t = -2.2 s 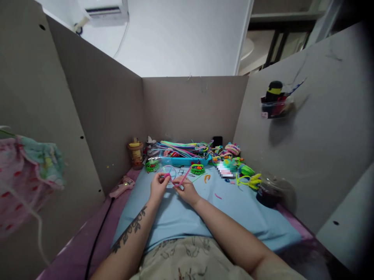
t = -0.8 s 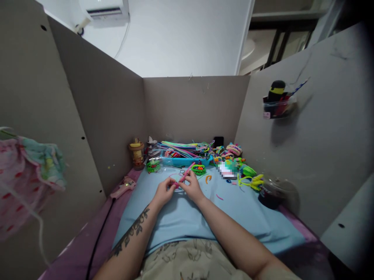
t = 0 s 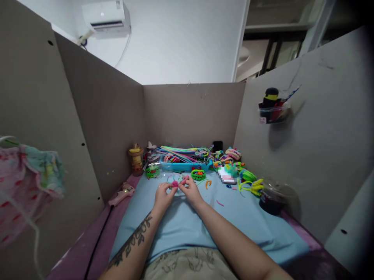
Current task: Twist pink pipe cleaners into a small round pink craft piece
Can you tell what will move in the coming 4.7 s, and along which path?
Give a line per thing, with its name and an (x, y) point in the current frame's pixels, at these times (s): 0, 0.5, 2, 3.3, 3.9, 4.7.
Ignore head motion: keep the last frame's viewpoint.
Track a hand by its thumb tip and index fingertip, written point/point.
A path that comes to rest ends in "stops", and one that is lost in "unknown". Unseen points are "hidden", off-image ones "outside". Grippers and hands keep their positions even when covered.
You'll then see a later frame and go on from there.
pink pipe cleaner craft piece with pale blue loop: (175, 184) (175, 184) (171, 185) (175, 186) (174, 184) (162, 179)
left hand: (176, 188)/(175, 188) (175, 187)/(171, 184) (173, 187)/(173, 185) (174, 189)/(174, 185) (174, 187)/(173, 184) (164, 179)/(161, 179)
right hand: (179, 184)/(179, 185) (178, 184)/(180, 187) (188, 179)/(186, 178) (179, 189)/(180, 188) (176, 193)/(177, 183) (173, 198)/(168, 192)

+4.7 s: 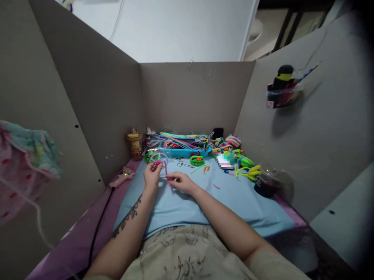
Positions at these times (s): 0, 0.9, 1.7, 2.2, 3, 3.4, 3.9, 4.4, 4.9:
pink pipe cleaner craft piece with pale blue loop: (160, 163) (170, 167) (168, 167) (169, 167) (171, 169) (172, 170) (171, 169) (175, 172) (176, 171)
left hand: (163, 164)/(159, 164) (173, 170)/(171, 168) (170, 168)/(168, 166) (171, 168)/(166, 163) (175, 171)/(171, 169) (175, 172)/(172, 170) (174, 170)/(169, 168) (177, 174)/(173, 172) (174, 172)/(171, 166)
right hand: (172, 182)/(166, 176) (178, 172)/(172, 168) (173, 175)/(169, 171) (177, 170)/(175, 168) (176, 173)/(174, 172) (175, 172)/(174, 173) (174, 174)/(172, 174) (178, 170)/(178, 172) (180, 169)/(179, 170)

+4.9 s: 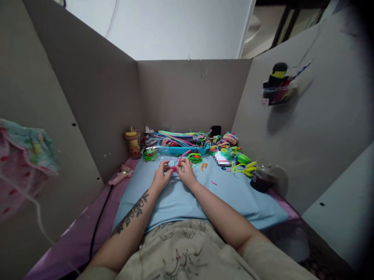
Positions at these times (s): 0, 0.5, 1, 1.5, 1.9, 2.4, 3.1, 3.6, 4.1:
pink pipe cleaner craft piece with pale blue loop: (174, 168) (173, 166) (171, 166) (170, 167) (171, 168) (172, 168) (169, 165) (165, 163) (164, 162)
right hand: (178, 167)/(177, 168) (177, 165)/(177, 167) (176, 166)/(176, 166) (185, 163)/(182, 159) (182, 164)/(179, 163) (179, 169)/(177, 167) (179, 169)/(180, 163) (178, 171)/(173, 165) (176, 174)/(172, 161)

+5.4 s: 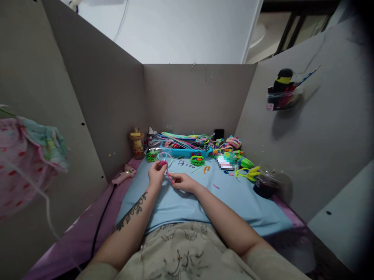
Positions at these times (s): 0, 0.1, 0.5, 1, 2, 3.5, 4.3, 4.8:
pink pipe cleaner craft piece with pale blue loop: (164, 163) (166, 164) (173, 167) (175, 170) (174, 170) (177, 171) (175, 171) (178, 166)
left hand: (167, 164)/(163, 162) (168, 164)/(165, 162) (175, 169)/(172, 166) (176, 171)/(175, 169) (175, 172)/(175, 169) (177, 174)/(176, 172) (174, 173)/(173, 165) (175, 171)/(173, 166)
right hand: (173, 186)/(165, 175) (173, 180)/(168, 177) (179, 170)/(178, 170) (180, 170)/(178, 171) (179, 170)/(178, 171) (182, 168)/(180, 170) (179, 172)/(177, 169) (182, 167)/(186, 165)

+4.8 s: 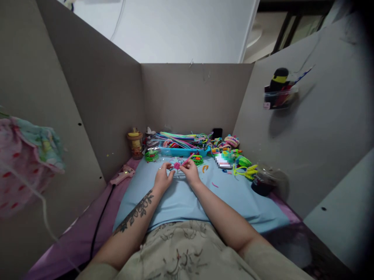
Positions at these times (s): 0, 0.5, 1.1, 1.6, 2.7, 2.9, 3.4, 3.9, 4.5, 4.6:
pink pipe cleaner craft piece with pale blue loop: (177, 166) (174, 168) (173, 168) (175, 169) (174, 169) (175, 169) (175, 169) (174, 169) (167, 164) (167, 164)
right hand: (181, 166)/(185, 165) (178, 169)/(183, 170) (183, 167)/(182, 164) (186, 165)/(183, 164) (183, 167)/(180, 167) (182, 168)/(179, 169) (181, 169)/(181, 170) (178, 173)/(180, 169) (179, 173)/(174, 165) (179, 174)/(173, 165)

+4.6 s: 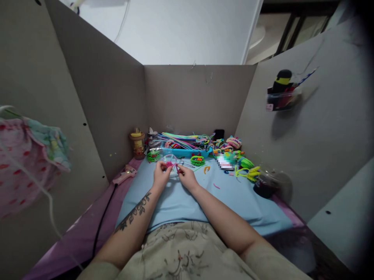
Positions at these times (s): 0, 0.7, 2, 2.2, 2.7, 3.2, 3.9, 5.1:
pink pipe cleaner craft piece with pale blue loop: (169, 164) (169, 164) (167, 164) (170, 166) (177, 170) (172, 166) (176, 170) (177, 167)
left hand: (172, 167)/(166, 166) (172, 166)/(166, 166) (169, 166)/(163, 165) (173, 168)/(167, 166) (176, 173)/(172, 171) (174, 170)/(169, 167) (177, 172)/(173, 172) (176, 172)/(175, 169)
right hand: (181, 174)/(175, 166) (176, 172)/(173, 165) (185, 166)/(181, 159) (182, 166)/(180, 165) (180, 169)/(178, 170) (180, 171)/(176, 168) (180, 169)/(179, 171) (181, 167)/(181, 169)

